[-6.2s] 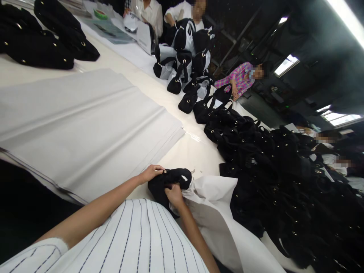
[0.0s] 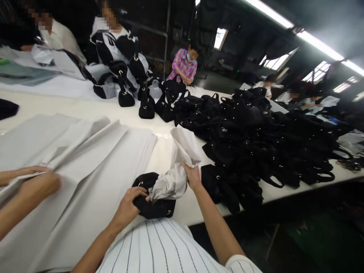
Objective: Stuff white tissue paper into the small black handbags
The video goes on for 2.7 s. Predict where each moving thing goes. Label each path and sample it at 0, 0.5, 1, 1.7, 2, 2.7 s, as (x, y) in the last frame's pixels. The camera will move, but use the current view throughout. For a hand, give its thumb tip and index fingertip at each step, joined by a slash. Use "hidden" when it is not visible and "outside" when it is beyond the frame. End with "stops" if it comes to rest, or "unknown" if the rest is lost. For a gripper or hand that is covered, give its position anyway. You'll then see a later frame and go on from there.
small black handbag: (154, 199) (154, 206) (150, 209) hidden hidden (149, 198)
white tissue paper sheet: (177, 168) (163, 170) (167, 173) (142, 195) (139, 197) (152, 186)
left hand: (149, 202)/(149, 200) (150, 189)/(146, 185) (145, 196)/(143, 185) unknown
right hand: (182, 163)/(183, 159) (176, 174)/(177, 158) (176, 174)/(176, 166) (155, 194)/(146, 182) (145, 199)/(139, 195) (144, 191)/(139, 189)

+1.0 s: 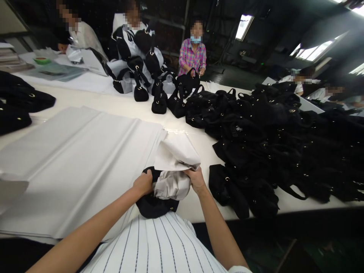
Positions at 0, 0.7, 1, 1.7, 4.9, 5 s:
small black handbag: (156, 199) hidden hidden (156, 188) (146, 184) (147, 184)
white tissue paper sheet: (174, 167) (149, 185) (147, 185) (160, 177) (146, 181) (149, 180)
right hand: (183, 168)/(183, 160) (161, 185)/(153, 173) (152, 189)/(146, 184) (152, 181)/(148, 178) (153, 180)/(149, 173) (157, 182)/(160, 170)

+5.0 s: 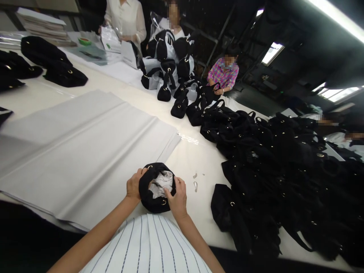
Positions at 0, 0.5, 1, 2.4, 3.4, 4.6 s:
small black handbag: (156, 188) (160, 183) (163, 182) (174, 202) (177, 199) (172, 204)
white tissue paper sheet: (160, 184) (157, 174) hidden (171, 198) hidden (168, 207)
left hand: (151, 177)/(148, 174) (149, 177)/(150, 172) (152, 175)/(151, 173) (160, 189)/(162, 184) (170, 184)/(173, 176) (156, 207)/(158, 208)
right hand: (167, 188)/(172, 177) (156, 186)/(153, 172) (155, 174)/(152, 172) (176, 202)/(175, 201) (175, 195)/(172, 197) unknown

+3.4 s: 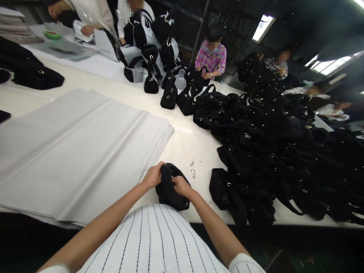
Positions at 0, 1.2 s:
left hand: (164, 175)/(166, 166) (152, 197)/(154, 198)

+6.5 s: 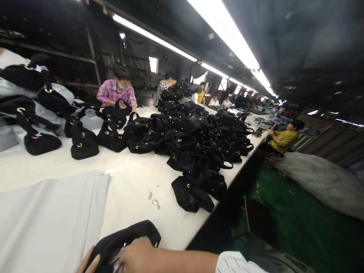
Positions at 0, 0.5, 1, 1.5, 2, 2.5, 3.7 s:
small black handbag: hidden (124, 255) (125, 255) (126, 257) (133, 229) (131, 235) (137, 226)
white tissue paper sheet: hidden (126, 249) (125, 252) (125, 258) (136, 241) (134, 236) (139, 222)

